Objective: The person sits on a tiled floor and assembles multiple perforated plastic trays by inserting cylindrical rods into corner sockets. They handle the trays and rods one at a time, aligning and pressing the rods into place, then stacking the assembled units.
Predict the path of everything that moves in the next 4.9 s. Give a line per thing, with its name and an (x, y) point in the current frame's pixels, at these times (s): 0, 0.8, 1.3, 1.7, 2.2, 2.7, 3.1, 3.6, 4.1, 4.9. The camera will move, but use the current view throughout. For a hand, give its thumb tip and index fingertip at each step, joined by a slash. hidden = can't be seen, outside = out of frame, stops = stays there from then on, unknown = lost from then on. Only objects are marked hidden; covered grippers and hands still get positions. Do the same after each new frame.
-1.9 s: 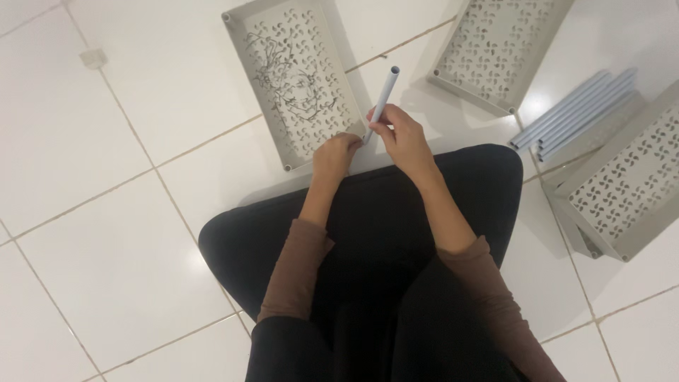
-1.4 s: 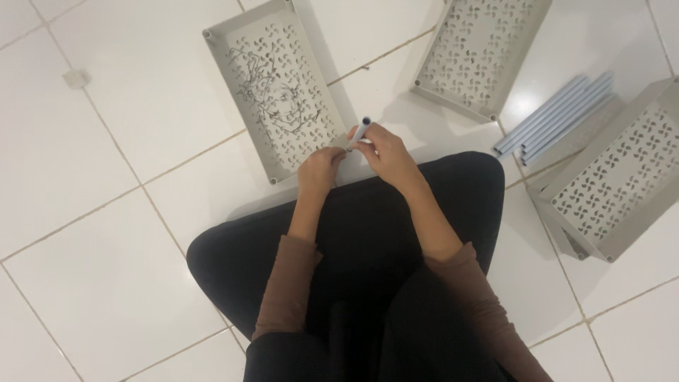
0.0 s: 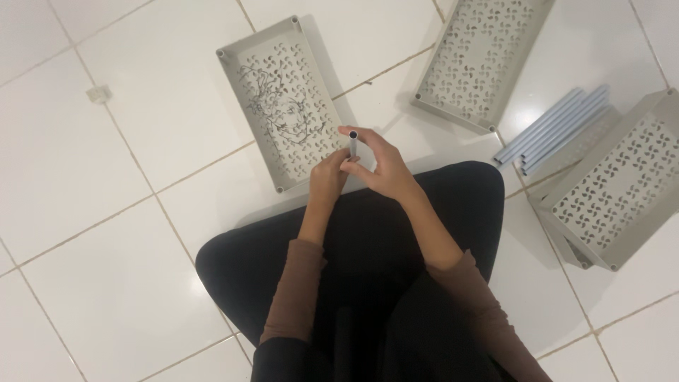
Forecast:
light blue rod: (353, 146) (364, 159) stops
light blue rod: hidden hidden hidden hidden hidden (564, 110) (463, 154) (299, 184) (293, 190) (274, 196)
left hand: (353, 160)/(348, 153) (349, 169)/(348, 160) (449, 163)/(432, 152) (478, 149)/(479, 139) (450, 150)/(452, 142) (491, 144)/(492, 134) (400, 171)/(399, 155) (293, 200)/(289, 189) stops
right hand: (347, 167)/(349, 139) (349, 140)/(354, 159) (476, 126)/(490, 109) (488, 159)/(498, 148) (485, 165)/(488, 152) (509, 138)/(515, 127) (432, 157)/(440, 125) (285, 194)/(287, 185) (284, 198)/(284, 192) (280, 195)/(273, 186)

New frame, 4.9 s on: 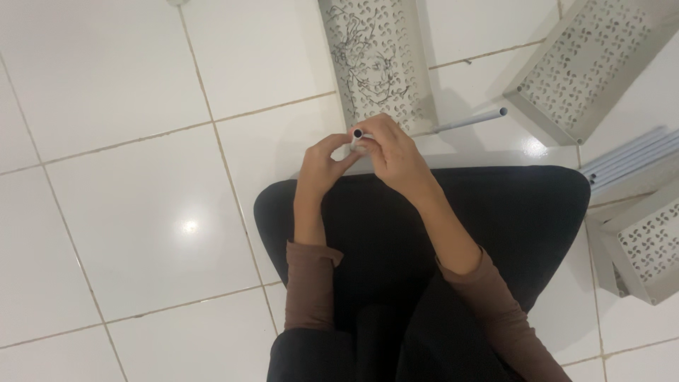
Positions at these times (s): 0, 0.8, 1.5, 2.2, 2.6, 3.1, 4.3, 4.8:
gray perforated tray with black scribbles: (377, 62) (377, 62) (377, 62) (369, 51) (378, 75) (355, 59) (410, 62) (439, 73)
light blue rod: (470, 121) (470, 121) (470, 121) (414, 139) (344, 178) (260, 98) outside outside
light blue rod: (356, 138) (356, 140) (343, 144) (294, 111) (274, 84) outside outside outside
left hand: (360, 153)/(353, 136) (356, 148)/(346, 142) (356, 152)/(345, 130) (314, 121)/(283, 97) (346, 170)/(334, 153) (263, 100)/(231, 78) (438, 94)/(432, 71) (595, 155)/(600, 143)
right hand: (362, 138)/(358, 128) (360, 142)/(355, 139) (378, 147)/(375, 129) (408, 135)/(409, 123) (365, 148)/(354, 135) (391, 117)/(380, 107) (482, 137)/(483, 116) (574, 176)/(589, 162)

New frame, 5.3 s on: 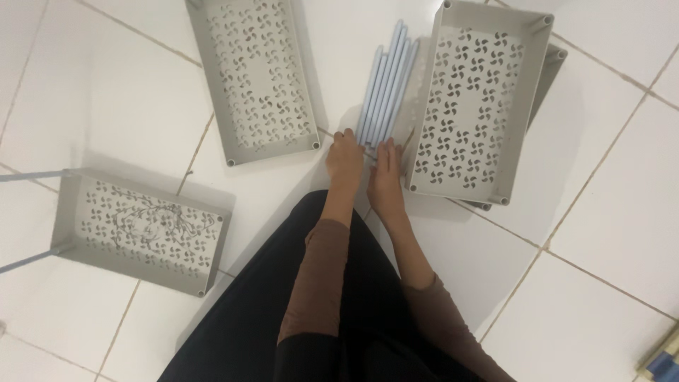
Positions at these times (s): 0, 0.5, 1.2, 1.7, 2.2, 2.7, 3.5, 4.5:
gray perforated tray with black scribbles: (141, 231) (141, 231) (141, 231) (141, 231) (114, 208) (118, 206) (112, 203) (89, 212)
light blue rod: hidden (363, 84) (164, 214) (169, 237) (148, 262) (85, 300) hidden (87, 288)
left hand: (362, 148)/(350, 141) (357, 138)/(350, 138) (217, 225)/(209, 216) (227, 238)/(219, 230) (219, 245)/(211, 240) (226, 248)/(220, 245) (206, 239)/(196, 233) (206, 245)/(199, 249)
right hand: (374, 170)/(381, 146) (363, 173)/(367, 149) (194, 230)/(188, 196) (197, 233)/(206, 224) (188, 253)/(193, 243) (163, 275)/(143, 262) (149, 267)/(136, 263) (166, 255)/(160, 248)

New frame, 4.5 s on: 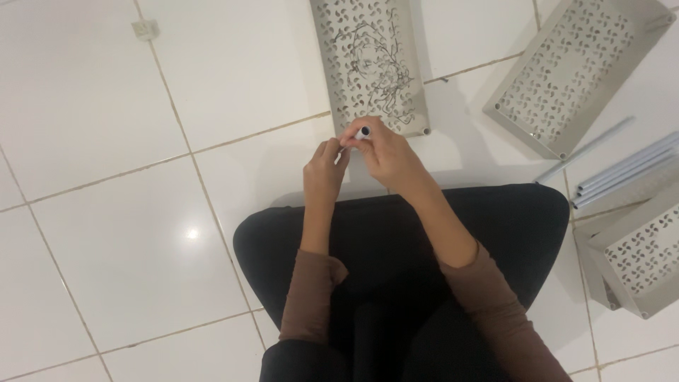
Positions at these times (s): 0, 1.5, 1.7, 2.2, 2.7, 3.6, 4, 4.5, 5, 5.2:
gray perforated tray with black scribbles: (369, 58) (382, 48) stops
light blue rod: (360, 135) (348, 138) (334, 141) stops
light blue rod: (585, 151) (585, 151) (585, 151) (585, 151) (612, 69) (531, 116) (467, 114) (449, 124) (446, 121) (443, 120)
left hand: (347, 148)/(340, 147) (356, 150)/(338, 127) (418, 177)/(382, 150) (550, 127)/(545, 115) (539, 107)/(542, 98) (437, 120)/(425, 102) (391, 131)/(388, 130) (418, 136)/(416, 118) (420, 131)/(416, 121) (415, 129)/(414, 117)
right hand: (351, 139)/(353, 130) (348, 156)/(353, 122) (448, 165)/(465, 125) (558, 135)/(562, 123) (557, 145)/(561, 133) (471, 114)/(475, 97) (438, 111)/(440, 102) (426, 124)/(427, 111) (424, 124)/(424, 115) (422, 129)/(433, 100)

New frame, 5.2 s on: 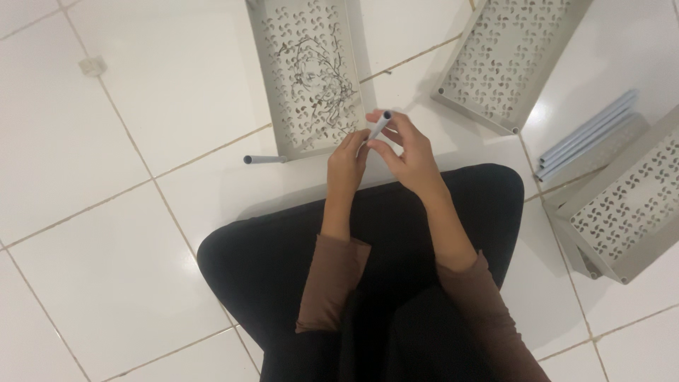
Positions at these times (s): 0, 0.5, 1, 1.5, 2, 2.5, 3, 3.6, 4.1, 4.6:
gray perforated tray: (511, 53) (511, 53) (511, 53) (511, 53) (469, 36) outside outside outside outside outside
light blue rod: (377, 128) (399, 114) (423, 99) stops
left hand: (370, 142)/(367, 130) (368, 145)/(370, 138) (389, 143)/(373, 133) (482, 94)/(464, 77) (412, 89)/(401, 85) (448, 89)/(444, 95) (316, 93)/(314, 97) (308, 56)/(302, 35) (305, 68)/(297, 45) (299, 68)/(294, 47)
right hand: (371, 140)/(376, 112) (374, 137)/(379, 125) (392, 140)/(401, 104) (530, 97)/(557, 78) (476, 111)/(510, 90) (564, 92)/(571, 69) (465, 61)/(471, 25) (463, 48)/(470, 16) (460, 45)/(463, 13) (457, 46)/(460, 14)

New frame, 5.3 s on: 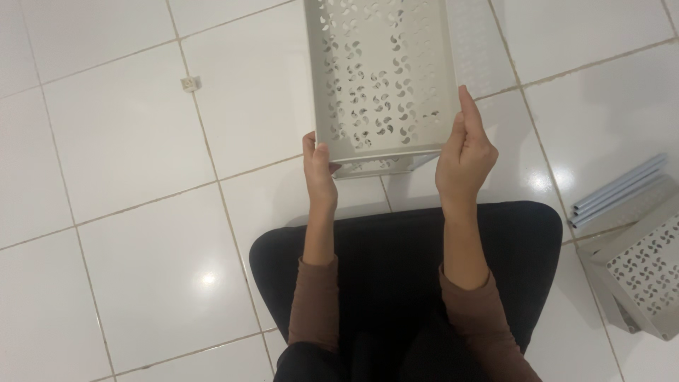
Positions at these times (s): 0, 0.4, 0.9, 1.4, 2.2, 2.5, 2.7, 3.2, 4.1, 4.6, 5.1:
gray perforated tray with black scribbles: (373, 167) (373, 167) (373, 167) (373, 167) (391, 160) (401, 157) (344, 159) (368, 162) (411, 167) hidden hidden
gray perforated tray: (380, 64) (380, 66) (377, 62) (369, 55) (373, 88) (371, 91) (330, 95) (319, 108) (347, 77) (348, 98) (355, 102)
left hand: (322, 143)/(326, 133) (326, 146)/(324, 128) (321, 136)/(320, 123) (416, 145)/(402, 126) (284, 154)/(283, 146) (338, 163)/(292, 149) (404, 168)/(404, 138) (407, 182)/(412, 182) (329, 169)/(339, 181) (398, 201)/(411, 180) (410, 214)/(413, 216)
right hand: (464, 115)/(466, 89) (463, 116)/(464, 91) (452, 115)/(456, 97) (438, 127)/(424, 113) (450, 128)/(474, 92) (434, 141)/(453, 119) (445, 167)/(458, 137) (422, 177)/(416, 174) (463, 143)/(452, 130) (423, 171)/(416, 163) (414, 198)/(431, 202)

